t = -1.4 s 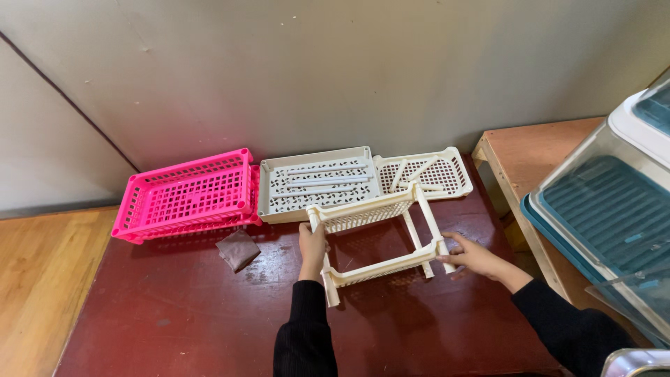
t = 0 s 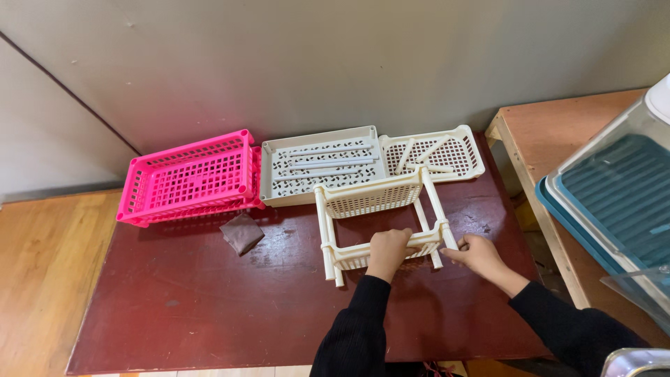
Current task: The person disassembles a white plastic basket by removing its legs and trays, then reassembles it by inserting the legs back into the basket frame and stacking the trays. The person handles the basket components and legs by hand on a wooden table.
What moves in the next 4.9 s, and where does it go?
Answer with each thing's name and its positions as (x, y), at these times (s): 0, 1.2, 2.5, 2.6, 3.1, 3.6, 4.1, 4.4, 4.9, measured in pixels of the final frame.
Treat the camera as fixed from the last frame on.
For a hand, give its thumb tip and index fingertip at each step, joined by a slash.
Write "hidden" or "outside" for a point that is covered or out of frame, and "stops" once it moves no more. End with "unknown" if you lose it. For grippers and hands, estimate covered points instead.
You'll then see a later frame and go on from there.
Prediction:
short white plastic leg: (450, 241) (446, 259) (435, 157) stops
short white plastic leg: (329, 267) (329, 267) (329, 267) (329, 267) (329, 267) (329, 267) (329, 267) (329, 267) (325, 252)
left hand: (419, 248)/(405, 241) (418, 248)/(403, 239) (425, 234)/(398, 248) (425, 233)/(399, 247) (424, 232)/(395, 243) (425, 231)/(396, 243) (421, 230)/(395, 236) (416, 228)/(396, 236) (321, 240)/(326, 252)
right hand: (443, 253)/(455, 256) (442, 264)/(449, 258) (455, 177)/(461, 165) (449, 185)/(454, 177) (425, 204)/(425, 203) (430, 205)/(428, 206) (431, 205)/(429, 206) (431, 204)/(431, 203) (434, 203)/(432, 202)

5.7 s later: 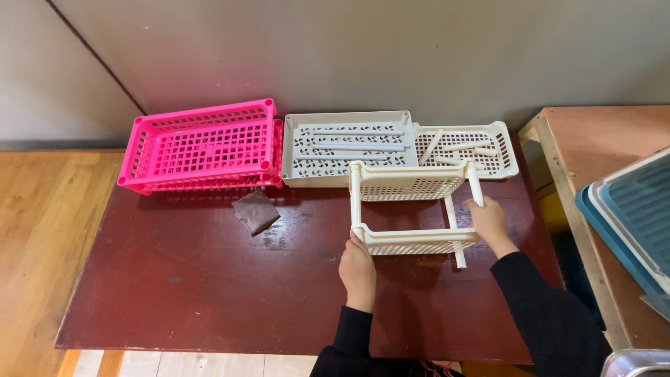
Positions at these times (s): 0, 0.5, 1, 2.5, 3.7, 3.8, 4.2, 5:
white two-tier plastic basket rack: (416, 209) (416, 217) (420, 224) (419, 231) (429, 230) (429, 229) (417, 228) (422, 223)
short white plastic leg: (358, 243) (353, 242) (348, 239) (345, 250) (313, 246) (312, 229) (354, 194) (448, 225)
left hand: (357, 235)/(361, 251) (352, 235)/(360, 248) (349, 228)/(360, 253) (346, 241)/(352, 257) (307, 235)/(326, 249) (311, 225)/(319, 227) (364, 204)/(357, 188) (434, 228)/(442, 215)
right hand: (471, 203)/(467, 203) (474, 216)/(470, 217) (481, 236)/(477, 236) (479, 241)/(477, 244) (484, 243)/(481, 243) (484, 243)/(481, 243) (480, 237)/(509, 223) (453, 236)/(457, 222)

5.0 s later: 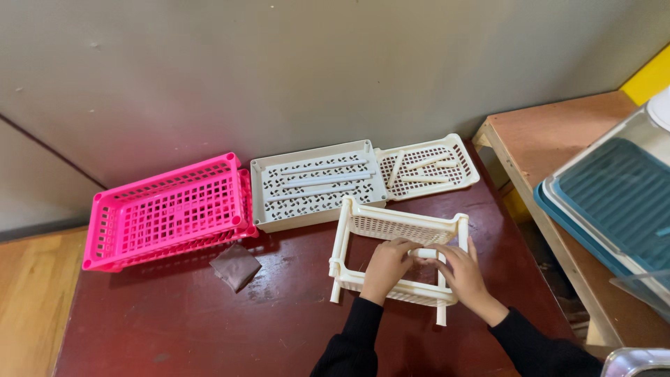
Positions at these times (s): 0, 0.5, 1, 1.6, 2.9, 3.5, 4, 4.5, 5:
white two-tier plastic basket rack: (400, 253) (410, 258) (410, 260) (402, 257) (385, 260) (384, 251) (381, 250) (385, 250) (375, 248)
short white plastic leg: (442, 315) (442, 315) (442, 315) (442, 315) (442, 315) (467, 269) (466, 265) (461, 272) (467, 299)
left hand: (413, 257)/(419, 243) (415, 246)/(409, 250) (412, 245)/(407, 252) (429, 279)/(410, 284) (358, 253)/(346, 224) (442, 278)/(434, 250) (435, 265)/(421, 270) (437, 261)/(423, 268) (425, 252)/(411, 256)
right hand: (432, 260)/(434, 244) (440, 178)/(455, 172) (455, 195)/(457, 188) (462, 267)/(447, 274) (382, 271)/(394, 258) (464, 262)/(459, 292) (467, 259)/(472, 268) (467, 263)/(468, 285) (477, 278)/(460, 294)

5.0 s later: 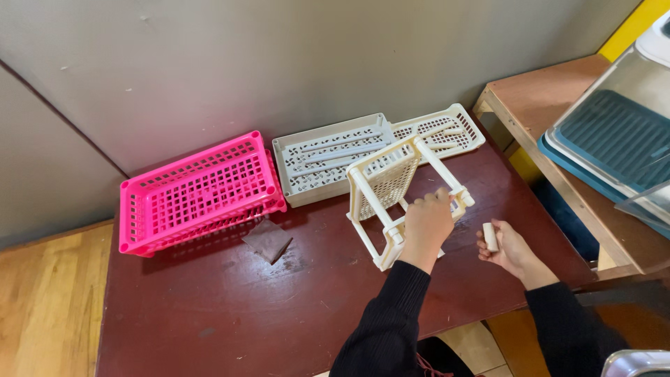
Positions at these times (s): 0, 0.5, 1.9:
white two-tier plastic basket rack: (403, 201) (405, 194) (381, 201)
short white plastic leg: (490, 237) (472, 201) (439, 140)
left hand: (450, 197)/(437, 203) (452, 187)/(434, 210) (399, 221)/(390, 241)
right hand: (494, 221)/(480, 237) (468, 196)/(463, 201) (444, 206)/(440, 232)

